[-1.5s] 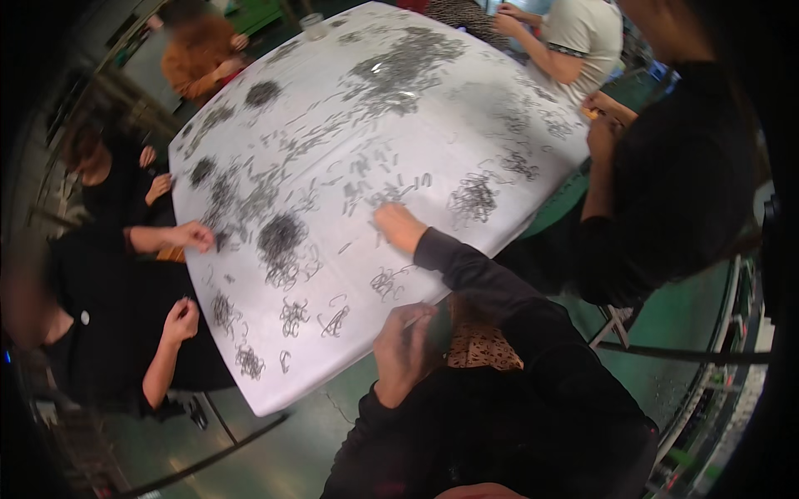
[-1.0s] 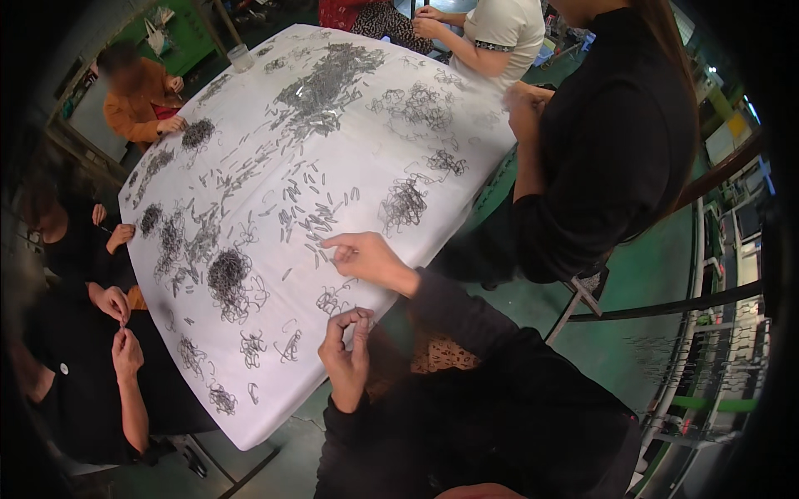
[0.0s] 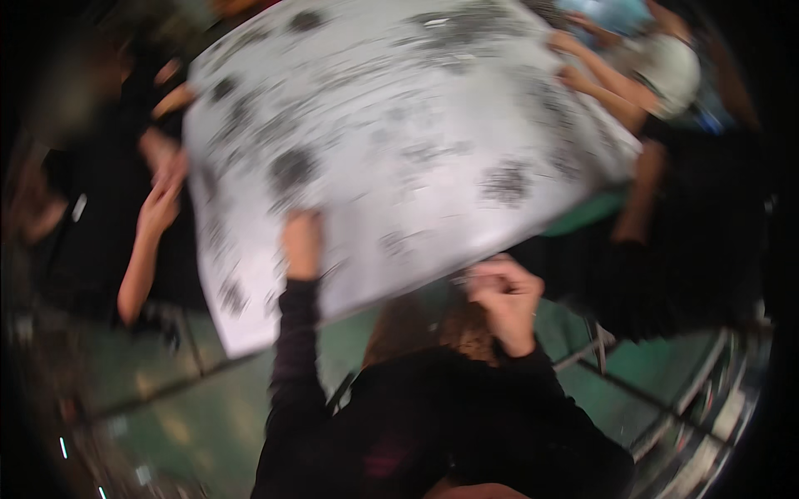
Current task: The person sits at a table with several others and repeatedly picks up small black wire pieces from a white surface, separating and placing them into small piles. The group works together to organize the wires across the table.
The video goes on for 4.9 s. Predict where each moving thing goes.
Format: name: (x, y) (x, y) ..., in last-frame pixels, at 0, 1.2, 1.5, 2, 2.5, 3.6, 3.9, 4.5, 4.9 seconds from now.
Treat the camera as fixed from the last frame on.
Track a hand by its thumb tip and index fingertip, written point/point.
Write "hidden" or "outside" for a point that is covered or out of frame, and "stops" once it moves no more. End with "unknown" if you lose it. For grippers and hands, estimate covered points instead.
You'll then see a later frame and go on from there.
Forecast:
chain of metal links and wire hooks: (467, 277) (470, 279) (457, 291) (438, 292) (446, 279) (460, 282) (465, 284) (466, 282) (440, 296)
left hand: (319, 220)/(315, 214) (458, 285)/(458, 280) (445, 290)/(446, 288) (432, 291)/(432, 286) (440, 285)/(437, 278) (318, 213)/(315, 209) (386, 241)/(388, 240) (451, 286)/(454, 281) (435, 292)/(435, 292)
right hand: (477, 289)/(474, 274) (474, 285)/(476, 270) (417, 198)/(414, 191) (413, 202)/(409, 200) (446, 246)/(440, 233) (464, 280)/(460, 270) (469, 282)/(466, 272) (473, 287)/(472, 270) (411, 186)/(405, 181)

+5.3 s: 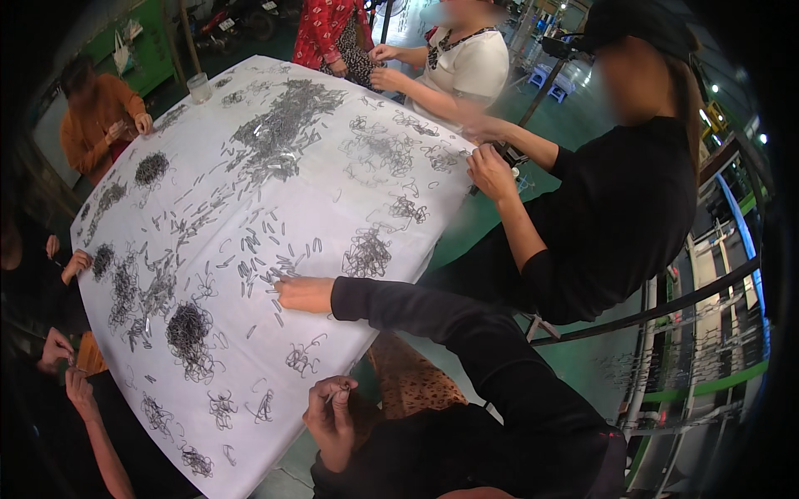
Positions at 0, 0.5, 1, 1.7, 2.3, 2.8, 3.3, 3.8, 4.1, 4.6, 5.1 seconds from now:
chain of metal links and wire hooks: (346, 387) (351, 391) (356, 387) (347, 370) (363, 373) (389, 365) (387, 375) (365, 367) (365, 365) (372, 361) (377, 368)
flat oval metal link: hidden hidden hidden (331, 329) (363, 365) hidden hidden hidden hidden hidden hidden
black wire hook: hidden hidden hidden hidden hidden hidden hidden (337, 371) (363, 361) (370, 359) hidden
left hand: (342, 387)/(342, 388) (346, 391)/(345, 389) (354, 387)/(351, 385) (339, 368)/(342, 368) (358, 374)/(359, 371) (322, 377)/(305, 363) (214, 359)/(212, 358) (332, 376)/(331, 371) (363, 368)/(359, 365) (368, 370)/(364, 369) (371, 372)/(369, 371)
right hand: (295, 302)/(297, 298) (290, 291)/(293, 289) (302, 301)/(301, 297) (340, 329)/(333, 323) (367, 362)/(356, 350) (392, 360)/(389, 352) (391, 370)/(383, 360) (373, 369)/(365, 360) (375, 366)/(367, 357) (381, 363)/(375, 355) (382, 311)/(373, 298)

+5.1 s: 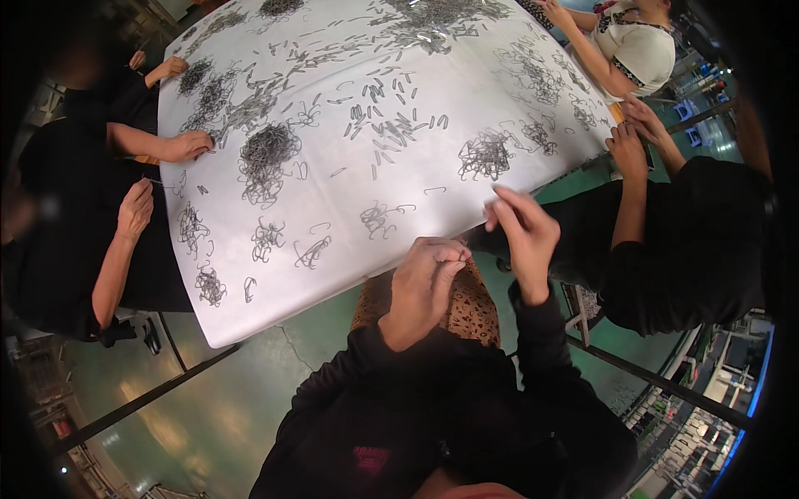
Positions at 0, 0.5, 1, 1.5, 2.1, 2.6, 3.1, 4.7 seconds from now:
chain of metal links and wire hooks: (464, 257) (461, 266) (459, 264) (456, 253) (461, 263) (431, 266) (434, 274) (446, 302)
flat oval metal link: hidden hidden (433, 188) (456, 239) hidden hidden hidden hidden
left hand: (456, 259)/(456, 256) (457, 268)/(456, 263) (452, 266)/(449, 263) (447, 260)/(445, 257) (407, 259)/(395, 233) (277, 188)/(267, 190) (281, 171)/(273, 162) (338, 187)/(333, 165)
right hand: (492, 206)/(489, 190) (409, 135)/(407, 136) (447, 189)/(438, 173) (462, 243)/(458, 221) (465, 268)/(464, 248) (435, 273)/(430, 259) (440, 280)/(436, 266) (460, 304)/(459, 293)

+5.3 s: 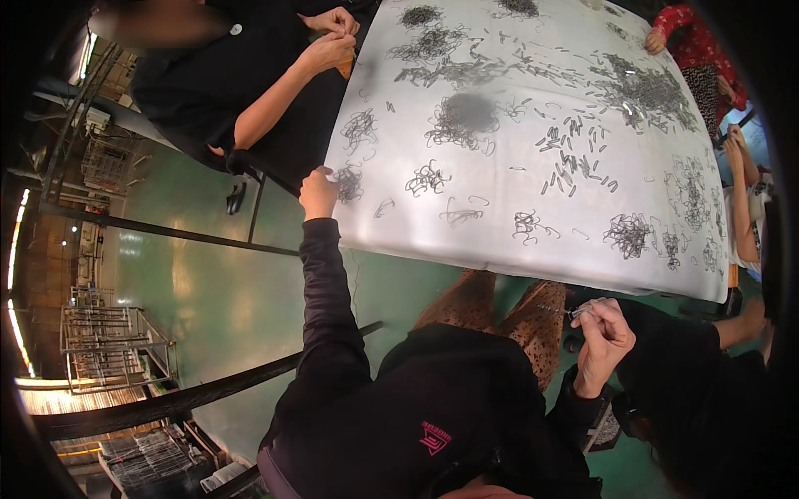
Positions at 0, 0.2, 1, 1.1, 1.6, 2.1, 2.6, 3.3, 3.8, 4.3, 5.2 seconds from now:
chain of metal links and wire hooks: (573, 312) (576, 309) (576, 299) (581, 296) (589, 287) (594, 287) (567, 276) (567, 269) (577, 266) (575, 272) (580, 275)
flat oval metal link: hidden hidden hidden hidden hidden hidden hidden (572, 229) (583, 258) hidden hidden
left hand: (331, 185)/(328, 172) (341, 167)/(348, 154) (489, 148)/(486, 147) (507, 156)/(507, 157) (591, 285)/(593, 277) (585, 282)/(585, 279) (561, 277)/(560, 272) (562, 270)/(562, 265) (571, 270)/(569, 264) (554, 247)/(556, 225) (581, 268)/(581, 262)
right hand: (582, 316)/(592, 305) (585, 312)/(594, 302) (574, 303)/(582, 289) (579, 302)/(588, 287) (588, 294)/(597, 280) (612, 289)/(619, 275) (567, 194)/(566, 196) (575, 237)/(573, 223) (586, 262)/(590, 248) (581, 276)/(589, 268) (582, 283)/(588, 272)

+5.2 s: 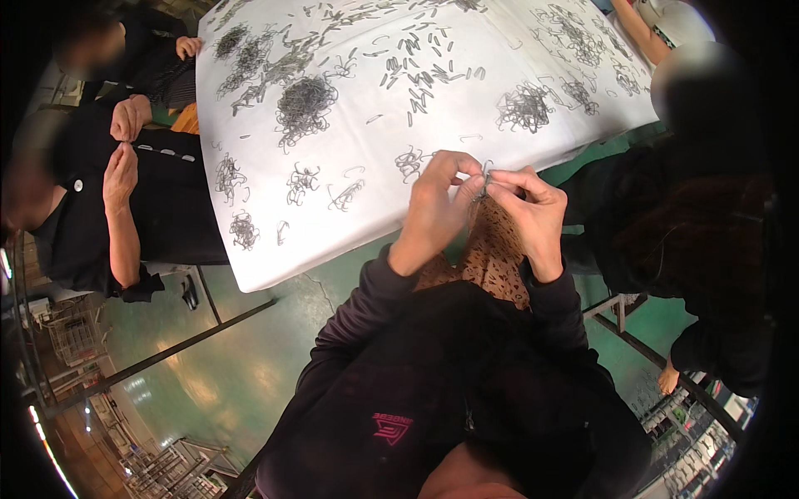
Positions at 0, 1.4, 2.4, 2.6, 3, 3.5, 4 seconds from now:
chain of metal links and wire hooks: (484, 182) (467, 176) (474, 197) (466, 191) (473, 198) (480, 209) (476, 215)
left hand: (479, 176)/(476, 170) (463, 184)/(460, 177) (305, 134)/(306, 132) (314, 136)/(312, 134) (308, 129)/(309, 122) (332, 113)/(326, 116) (344, 112)/(338, 114)
right hand: (492, 188)/(492, 174) (476, 160)/(464, 145) (483, 197)/(479, 179) (471, 196)/(467, 180) (481, 203)/(475, 188) (495, 212)/(491, 194) (489, 210)/(487, 192)

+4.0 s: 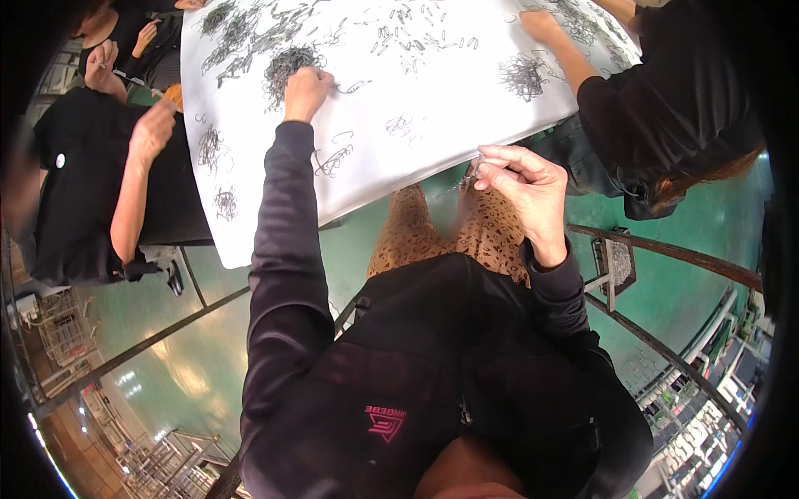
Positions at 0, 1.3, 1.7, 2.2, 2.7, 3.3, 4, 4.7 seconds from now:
chain of metal links and wire hooks: (472, 173) (481, 145) (464, 135) (489, 124) (489, 142) (476, 146) (490, 134) (479, 139)
flat oval metal link: hidden (407, 71) (448, 100) (487, 117) hidden hidden hidden hidden
left hand: (332, 78)/(326, 81) (473, 154)/(473, 150) (460, 144)/(460, 140) (469, 148)/(458, 121) (306, 113)/(304, 113) (468, 136)/(471, 132) (486, 138)/(484, 138) (478, 139)/(481, 142)
right hand: (486, 169)/(483, 150) (415, 73)/(414, 72) (453, 102)/(447, 93) (493, 121)/(493, 101) (498, 137)/(496, 124) (486, 147)/(484, 132) (458, 65)/(450, 61) (452, 71)/(447, 67)

